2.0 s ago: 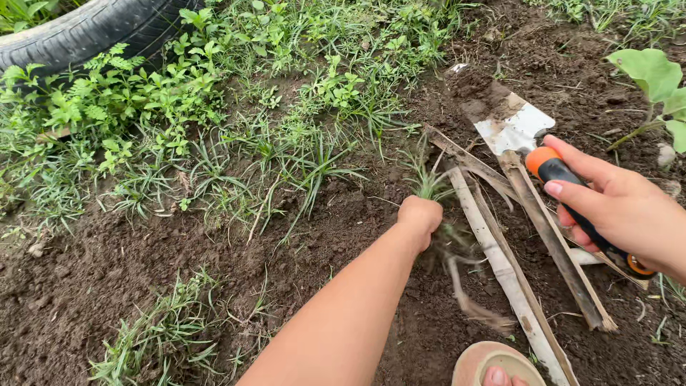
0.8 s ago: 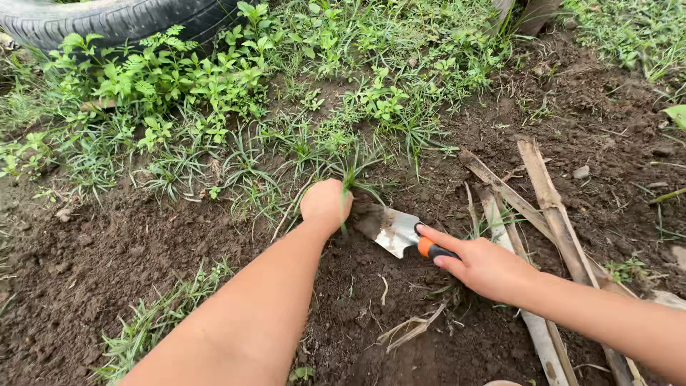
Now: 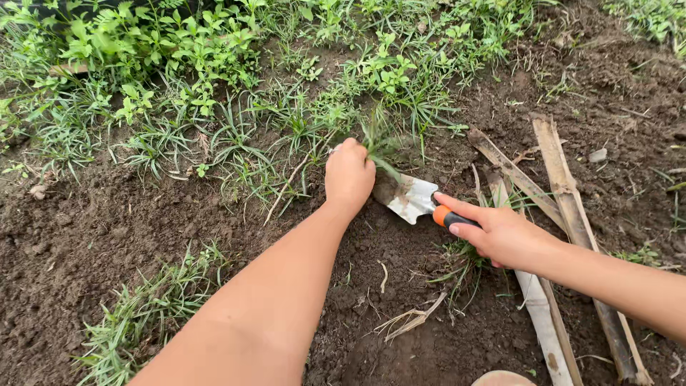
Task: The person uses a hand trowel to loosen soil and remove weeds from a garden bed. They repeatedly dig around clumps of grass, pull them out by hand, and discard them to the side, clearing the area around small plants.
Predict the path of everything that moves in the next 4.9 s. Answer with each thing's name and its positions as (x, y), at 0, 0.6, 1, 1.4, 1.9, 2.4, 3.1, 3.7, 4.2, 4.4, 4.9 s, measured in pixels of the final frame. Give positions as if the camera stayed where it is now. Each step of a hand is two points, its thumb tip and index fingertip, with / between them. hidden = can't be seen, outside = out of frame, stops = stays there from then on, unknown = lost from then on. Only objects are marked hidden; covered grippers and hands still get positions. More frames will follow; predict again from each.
hand trowel with orange and black handle: (423, 206) (478, 221) (478, 224) (455, 212) (375, 227) (395, 214) (419, 236) (377, 202) (425, 207) (363, 201) (352, 211)
long-bladed grass clump with roots: (375, 148) (338, 176) (256, 146) (287, 180) (318, 173) (245, 188) (329, 207) (319, 141) (267, 182) (297, 167) (266, 178)
left hand: (367, 165)/(364, 166) (333, 198)/(336, 201) (244, 141)/(248, 142) (275, 191)/(261, 178) (299, 197)/(300, 196) (249, 212)/(252, 207) (304, 227)/(307, 226) (312, 158)/(307, 161) (249, 199)/(251, 201) (276, 181)/(277, 180) (260, 201)/(258, 202)
right hand: (449, 232)/(435, 197) (527, 254)/(493, 210) (534, 256)/(508, 216) (506, 237)/(485, 202) (401, 248)/(386, 217) (434, 237)/(412, 201) (461, 261)/(443, 225) (401, 222)/(390, 191) (464, 225)/(444, 195) (384, 212)/(370, 189) (387, 226)/(358, 198)

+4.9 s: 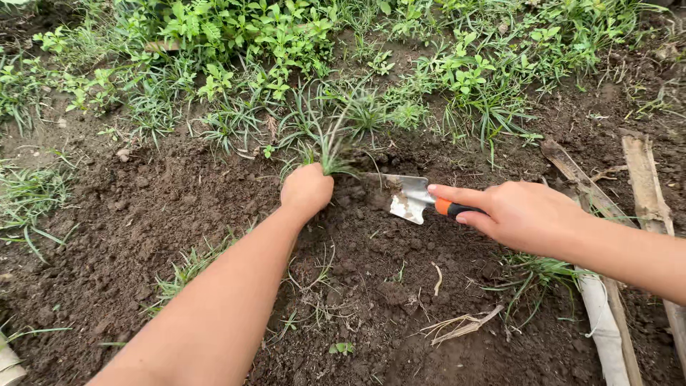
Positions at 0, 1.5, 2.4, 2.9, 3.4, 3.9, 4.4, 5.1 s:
hand trowel with orange and black handle: (423, 200) (443, 192) (437, 171) (404, 185) (421, 179) (422, 183) (369, 200) (334, 189)
long-bladed grass clump with roots: (330, 159) (281, 166) (303, 132) (267, 130) (267, 157) (160, 244) stops
left hand: (323, 180)/(320, 181) (266, 176)/(268, 173) (300, 147)/(294, 155) (288, 143)/(289, 143) (257, 178)/(256, 185) (289, 222)/(273, 204) (329, 231)/(327, 219) (293, 183)/(302, 175)
right hand: (462, 221)/(431, 187) (485, 209)/(461, 180) (458, 181)/(436, 158) (443, 207)/(412, 174) (465, 201)/(441, 166) (474, 241)/(452, 178) (397, 239)/(384, 191) (359, 221)/(351, 175)

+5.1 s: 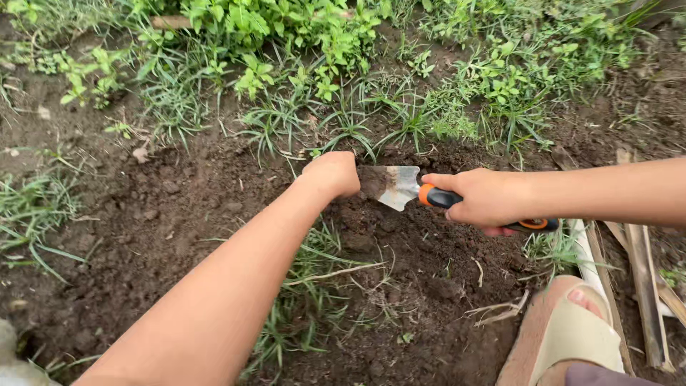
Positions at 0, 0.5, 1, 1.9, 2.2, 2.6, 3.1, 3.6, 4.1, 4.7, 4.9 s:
hand trowel with orange and black handle: (413, 191) (471, 190) (533, 165) (552, 170) (491, 142) (488, 133) (539, 165) (538, 160) (532, 173) (511, 159) (508, 160)
bunch of grass and leafy weeds: (413, 120) (417, 130) (421, 101) (432, 84) (452, 80) (458, 83) (406, 114) (395, 125) (407, 117) (401, 161) (386, 167)
left hand: (344, 184)/(345, 175) (411, 141)/(388, 136) (432, 135)/(402, 121) (411, 97)/(395, 104) (438, 97)/(420, 106) (445, 101)/(433, 108) (384, 126)/(366, 126) (377, 134)/(376, 147) (405, 131)/(382, 143) (387, 160)/(383, 160) (358, 168)/(358, 175)
right hand: (449, 217)/(422, 177) (532, 207)/(497, 176) (593, 193)/(571, 166) (582, 192)/(564, 165) (511, 165)/(502, 136) (513, 155)/(501, 130) (575, 178)/(549, 159) (572, 174)/(546, 150) (564, 177)/(539, 158) (548, 175)/(522, 152) (548, 174)/(523, 152)

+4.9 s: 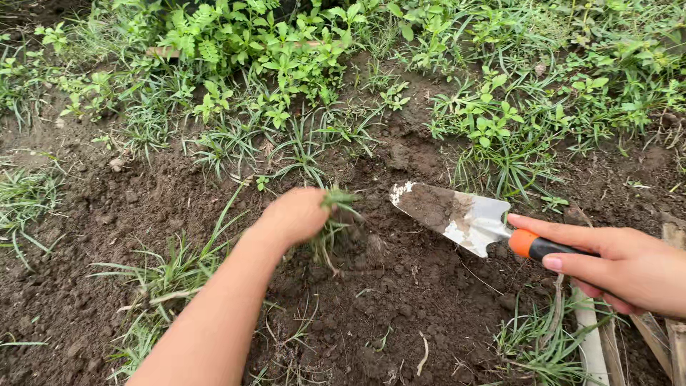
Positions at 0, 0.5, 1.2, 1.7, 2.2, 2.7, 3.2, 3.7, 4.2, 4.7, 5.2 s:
hand trowel with orange and black handle: (498, 232) (442, 194) (401, 211) (481, 219) (440, 200) (435, 196) (414, 179) (490, 206) (500, 196) (422, 170) (444, 183)
bunch of grass and leafy weeds: (334, 212) (309, 162) (317, 182) (325, 183) (365, 151) (365, 141) (339, 150) (344, 150) (306, 173) (350, 138) (329, 173)
left hand: (321, 207)/(326, 214) (305, 161)/(294, 176) (313, 189)/(310, 188) (312, 185)/(309, 180) (371, 161)/(353, 157) (366, 151)/(356, 150) (353, 144)/(332, 144) (346, 145)/(348, 151) (304, 159)/(312, 158) (347, 133)/(344, 135) (324, 170)/(311, 147)
right hand: (547, 261)/(522, 225) (484, 209)/(460, 182) (434, 239)/(404, 200) (527, 244)/(509, 213) (465, 226)/(454, 191) (456, 216)/(446, 186) (444, 202)/(435, 177) (522, 227)/(508, 200) (535, 220)/(520, 188) (451, 200)/(431, 161) (484, 213)/(470, 180)

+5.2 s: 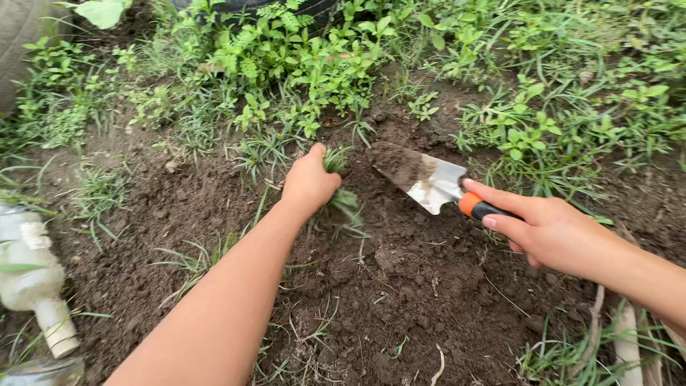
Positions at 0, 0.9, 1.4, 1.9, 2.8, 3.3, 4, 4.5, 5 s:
hand trowel with orange and black handle: (452, 194) (409, 158) (330, 146) (306, 142) (401, 150) (292, 189) (287, 198) (336, 185) (373, 184)
bunch of grass and leafy weeds: (339, 180) (340, 119) (258, 143) (275, 149) (222, 130) (252, 165) (253, 179) (232, 181) (246, 178)
left hand: (334, 178)/(323, 155) (335, 114)/(332, 114) (243, 141)/(252, 139) (266, 152)/(273, 145) (215, 127)/(221, 122) (239, 170)/(237, 169) (238, 182)/(238, 180) (223, 180)/(229, 178) (240, 188)/(234, 169)
right hand: (493, 227)/(480, 191) (441, 181)/(423, 145) (348, 145)/(345, 134) (311, 142)/(314, 130) (427, 161)/(427, 156) (296, 195)/(311, 190) (284, 203)/(296, 197) (345, 195)/(356, 182) (391, 196)/(399, 188)

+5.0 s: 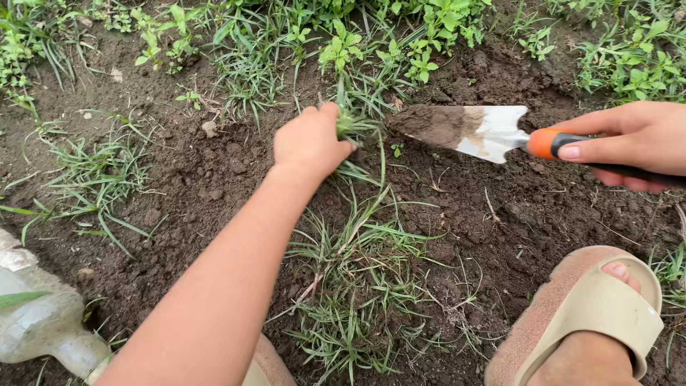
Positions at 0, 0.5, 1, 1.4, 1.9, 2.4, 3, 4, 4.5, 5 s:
hand trowel with orange and black handle: (518, 139) (460, 139) (468, 143) (453, 144) (561, 135) (431, 144) (533, 128) (511, 117) (487, 118) (511, 105)
bunch of grass and leafy weeds: (349, 134) (403, 139) (380, 109) (384, 110) (340, 105) (368, 121) (356, 117) (382, 95) (385, 84) (391, 74)
left hand: (347, 148)/(327, 123) (386, 139)/(395, 131) (364, 101)/(356, 91) (370, 108)/(367, 104) (329, 101)/(327, 93) (351, 106)/(349, 106) (337, 107)/(350, 98) (368, 92)/(361, 86) (380, 77)/(371, 80) (379, 70)/(376, 53)
right hand: (564, 155)/(549, 143) (476, 150)/(469, 135) (500, 155)/(483, 147) (473, 165)/(466, 137) (602, 150)/(576, 127) (450, 160)/(442, 131) (569, 155)/(556, 129) (560, 147)/(530, 111) (520, 147)/(488, 106) (545, 128)/(523, 99)

